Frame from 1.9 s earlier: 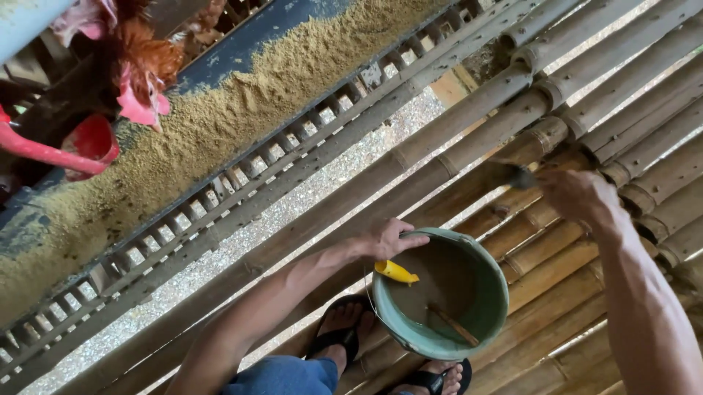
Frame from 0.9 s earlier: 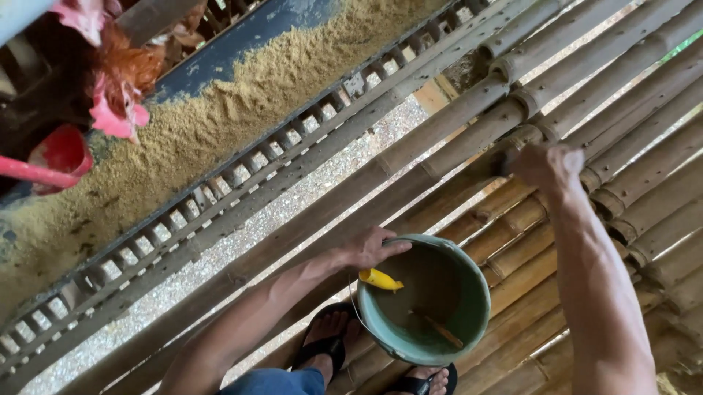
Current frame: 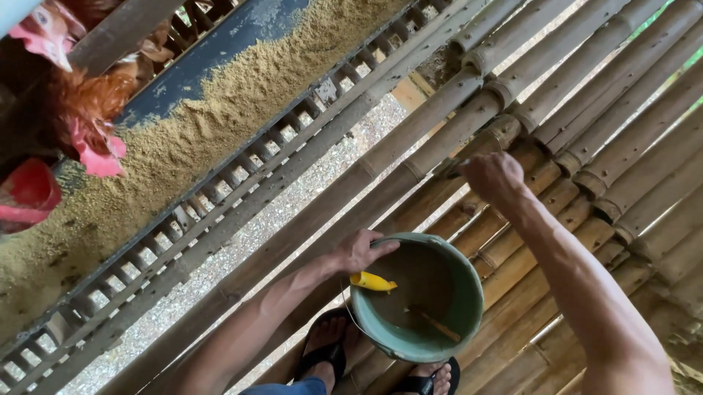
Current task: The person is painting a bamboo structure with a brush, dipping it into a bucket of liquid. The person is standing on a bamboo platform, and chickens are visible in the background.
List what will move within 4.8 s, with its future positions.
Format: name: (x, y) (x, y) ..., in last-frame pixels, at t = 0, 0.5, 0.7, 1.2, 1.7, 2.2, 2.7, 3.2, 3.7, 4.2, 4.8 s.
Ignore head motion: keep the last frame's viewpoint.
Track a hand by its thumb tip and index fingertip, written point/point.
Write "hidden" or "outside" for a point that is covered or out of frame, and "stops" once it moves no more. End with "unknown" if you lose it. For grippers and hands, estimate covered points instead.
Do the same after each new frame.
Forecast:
paintbrush with orange handle: (456, 168) (469, 164) (468, 172) (449, 218) (488, 194) (455, 299) (444, 281) (448, 310) (447, 309) (400, 269) (383, 240)
green plastic bucket: (416, 296) (416, 296) (417, 298) (416, 304) (416, 304) (417, 307) (415, 308) (415, 309) (411, 309) (359, 284) (336, 262)
left hand: (395, 244)/(374, 257) (398, 250)/(374, 263) (398, 250)/(373, 264) (396, 254)/(371, 267) (396, 253)/(371, 268) (401, 257)/(375, 271) (398, 263)/(378, 274) (393, 265)/(376, 275) (391, 264)/(377, 280) (316, 240)/(319, 250) (286, 227)/(279, 247)
right hand: (481, 177)/(482, 188) (491, 174)/(490, 186) (481, 189)/(481, 190) (464, 226)/(453, 221) (506, 210)/(499, 200) (482, 315)/(469, 308) (477, 304)/(463, 295) (466, 320)/(473, 294) (456, 319)/(473, 311) (412, 280)/(432, 269) (393, 251)/(400, 238)

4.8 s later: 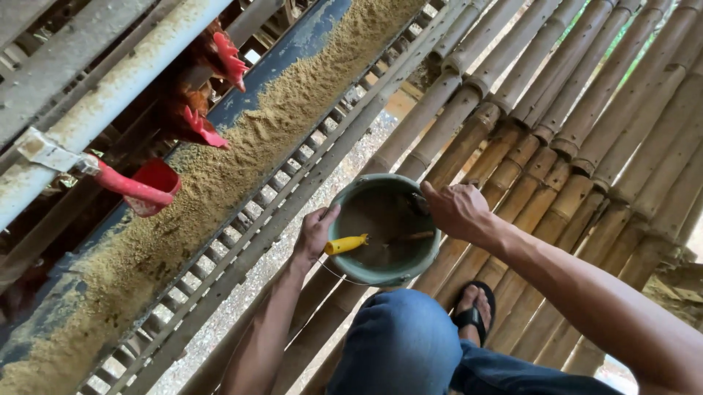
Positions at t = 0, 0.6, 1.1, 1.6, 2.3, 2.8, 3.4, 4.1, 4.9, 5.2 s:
paintbrush with orange handle: (421, 203) (437, 189) (484, 124) (469, 116) (444, 150) (480, 100) (441, 133) (463, 114) (496, 84) (443, 149)
green plastic bucket: (384, 229) (387, 228) (385, 221) (420, 210) (429, 210) (432, 209) (438, 210) (424, 221) (418, 226) (418, 226)
left hand: (336, 207)/(333, 226) (343, 201)/(338, 222) (347, 197)/(340, 216) (386, 169)/(374, 191) (405, 174)/(390, 191) (402, 176)/(387, 195) (405, 176)/(393, 197) (385, 196)/(378, 218) (378, 205)/(367, 226) (378, 203)/(370, 225)
right hand: (431, 210)/(434, 199) (468, 187)/(456, 183) (500, 125)/(495, 124) (488, 117)/(476, 124) (468, 147)/(460, 150) (491, 121)/(492, 120) (462, 132)/(467, 134) (469, 136)/(467, 138) (505, 93)/(504, 104) (472, 164)/(458, 152)

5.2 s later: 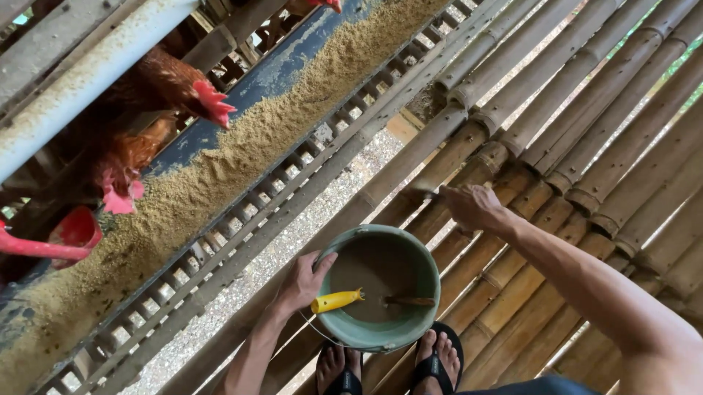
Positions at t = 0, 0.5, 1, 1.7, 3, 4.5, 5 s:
paintbrush with orange handle: (428, 195) (382, 260) (386, 261) (389, 250) (396, 182) (456, 100) (372, 184)
left hand: (335, 257)/(325, 279) (332, 255)/(320, 275) (338, 248)/(327, 269) (338, 252)/(329, 270) (334, 253)/(328, 269) (335, 255)/(336, 265) (338, 257)/(330, 276)
right hand: (459, 216)/(446, 200) (408, 266)/(402, 267) (420, 270)/(410, 269) (411, 273)/(413, 274) (415, 181)/(403, 185) (472, 109)/(469, 91) (392, 187)/(397, 182)

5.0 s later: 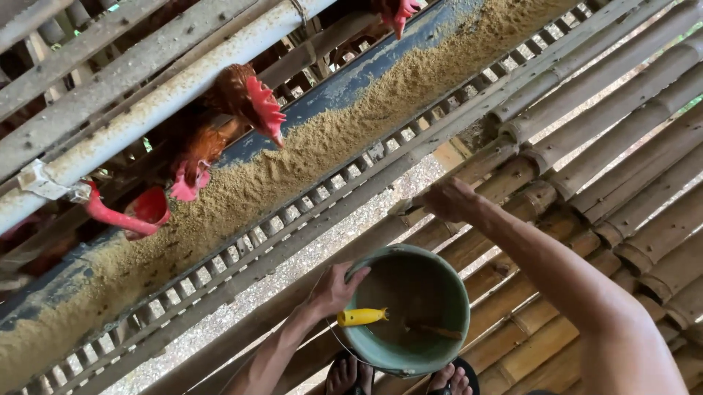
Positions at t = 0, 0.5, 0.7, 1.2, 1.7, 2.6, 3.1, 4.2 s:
paintbrush with orange handle: (411, 205) (506, 151) (458, 195) (489, 177) (488, 184) (495, 201) (453, 245) (501, 255)
right hand: (431, 212)/(436, 208) (500, 163)/(510, 184) (455, 224)/(459, 220) (492, 182)/(503, 200) (502, 191)/(494, 187) (499, 218)/(487, 205) (467, 255)/(473, 255) (523, 271)/(516, 262)

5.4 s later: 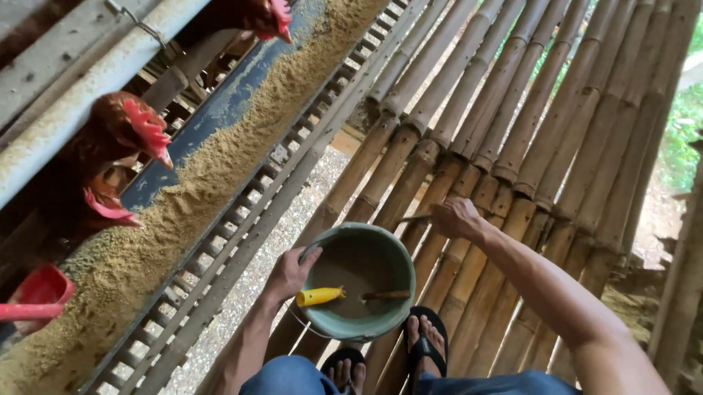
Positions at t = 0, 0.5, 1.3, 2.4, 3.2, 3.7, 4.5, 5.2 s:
paintbrush with orange handle: (418, 218) (406, 240) (455, 283) (531, 337) (572, 387) outside outside outside
green plastic bucket: (356, 282) (355, 285) (396, 311) (477, 360) (526, 394) (525, 394) (516, 391) (505, 390)
left hand: (321, 253)/(312, 274) (322, 258)/(312, 280) (371, 280)/(357, 297) (459, 323)/(443, 338) (528, 352)/(503, 359) (523, 349)/(500, 346) (523, 351)/(499, 346) (507, 350)/(485, 351)
right hand: (431, 225)/(441, 221) (409, 270)/(417, 276) (452, 311)/(453, 321) (533, 365)/(527, 377) outside outside outside outside

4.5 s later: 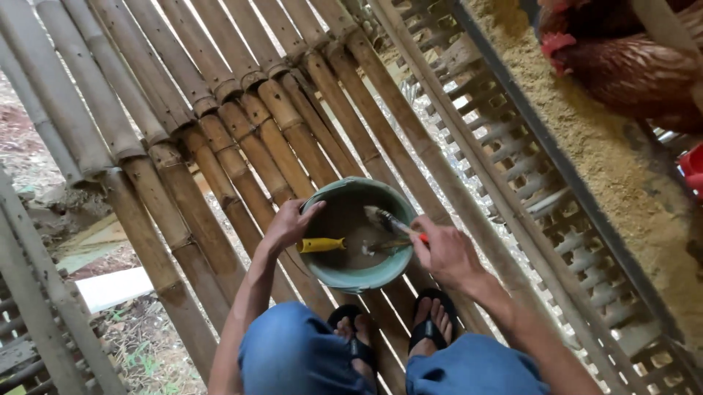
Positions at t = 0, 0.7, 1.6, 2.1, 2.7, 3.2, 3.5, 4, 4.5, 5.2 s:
paintbrush with orange handle: (395, 224) (416, 226) (457, 215) (413, 146) (467, 225) (430, 176) (454, 225) (408, 140) (451, 209) (461, 225)
green plastic bucket: (356, 234) (360, 237) (357, 239) (347, 237) stops
left hand: (324, 209)/(315, 225) (323, 218)/(315, 238) (322, 220)/(312, 215) (308, 226)/(305, 221) stops
right hand: (411, 242)/(411, 234) (414, 234)/(414, 234) (479, 229)/(473, 222) (411, 153)/(409, 147) (452, 236)/(455, 233) (426, 185)/(425, 181) (443, 239)/(443, 235) (404, 151)/(400, 148) (444, 225)/(440, 221) (450, 239)/(447, 236)

